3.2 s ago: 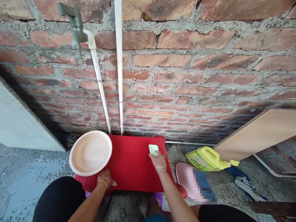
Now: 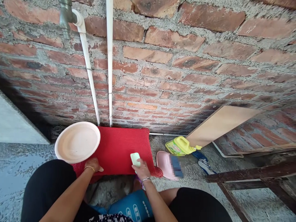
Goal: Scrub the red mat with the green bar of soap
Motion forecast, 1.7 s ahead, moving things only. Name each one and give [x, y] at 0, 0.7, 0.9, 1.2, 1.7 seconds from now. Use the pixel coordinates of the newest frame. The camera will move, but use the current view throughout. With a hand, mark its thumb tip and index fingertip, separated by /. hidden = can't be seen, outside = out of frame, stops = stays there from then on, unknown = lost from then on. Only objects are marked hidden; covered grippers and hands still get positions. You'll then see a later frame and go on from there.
green bar of soap: [136, 160] [138, 163] [148, 162] [123, 160] [112, 155]
right hand: [133, 164]/[136, 160] [139, 171]/[141, 164] [145, 167]/[148, 163] [124, 167]/[125, 161] [111, 160]/[113, 157]

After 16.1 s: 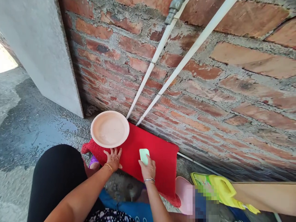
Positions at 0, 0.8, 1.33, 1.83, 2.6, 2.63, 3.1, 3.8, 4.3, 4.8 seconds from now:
green bar of soap: [144, 157] [137, 164] [140, 169] [163, 177] [140, 174] [140, 176] [149, 181] [154, 182] [140, 160] [136, 159]
right hand: [140, 159]/[144, 155] [135, 170]/[140, 160] [144, 172]/[149, 169] [158, 182]/[166, 177] [141, 183]/[145, 171] [141, 185]/[145, 171] [153, 196]/[153, 177] [158, 196]/[156, 179] [139, 168]/[143, 159] [134, 167]/[138, 158]

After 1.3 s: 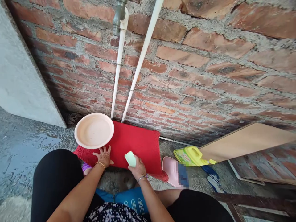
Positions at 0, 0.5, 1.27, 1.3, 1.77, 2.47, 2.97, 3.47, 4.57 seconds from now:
green bar of soap: [130, 159] [150, 159] [131, 163] [131, 165] [139, 166] [143, 166] [129, 151] [125, 152] [132, 147]
right hand: [134, 160]/[138, 157] [147, 165]/[152, 159] [132, 170]/[134, 159] [133, 172]/[134, 160] [144, 177]/[141, 162] [147, 176]/[144, 163] [129, 158]/[132, 149] [124, 159]/[127, 150] [130, 152]/[134, 147]

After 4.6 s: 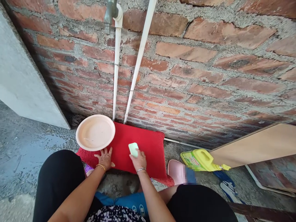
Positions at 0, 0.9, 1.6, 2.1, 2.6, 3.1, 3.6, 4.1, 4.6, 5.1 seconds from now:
green bar of soap: [134, 150] [130, 150] [135, 155] [139, 153] [141, 153] [124, 149] [150, 153] [128, 148] [143, 149] [133, 147]
right hand: [132, 155]/[136, 149] [129, 155]/[132, 149] [134, 160]/[138, 154] [136, 158]/[141, 153] [139, 158]/[143, 153] [124, 156]/[125, 149] [145, 155]/[151, 154] [127, 154]/[130, 148] [139, 152]/[144, 149] [132, 153]/[135, 148]

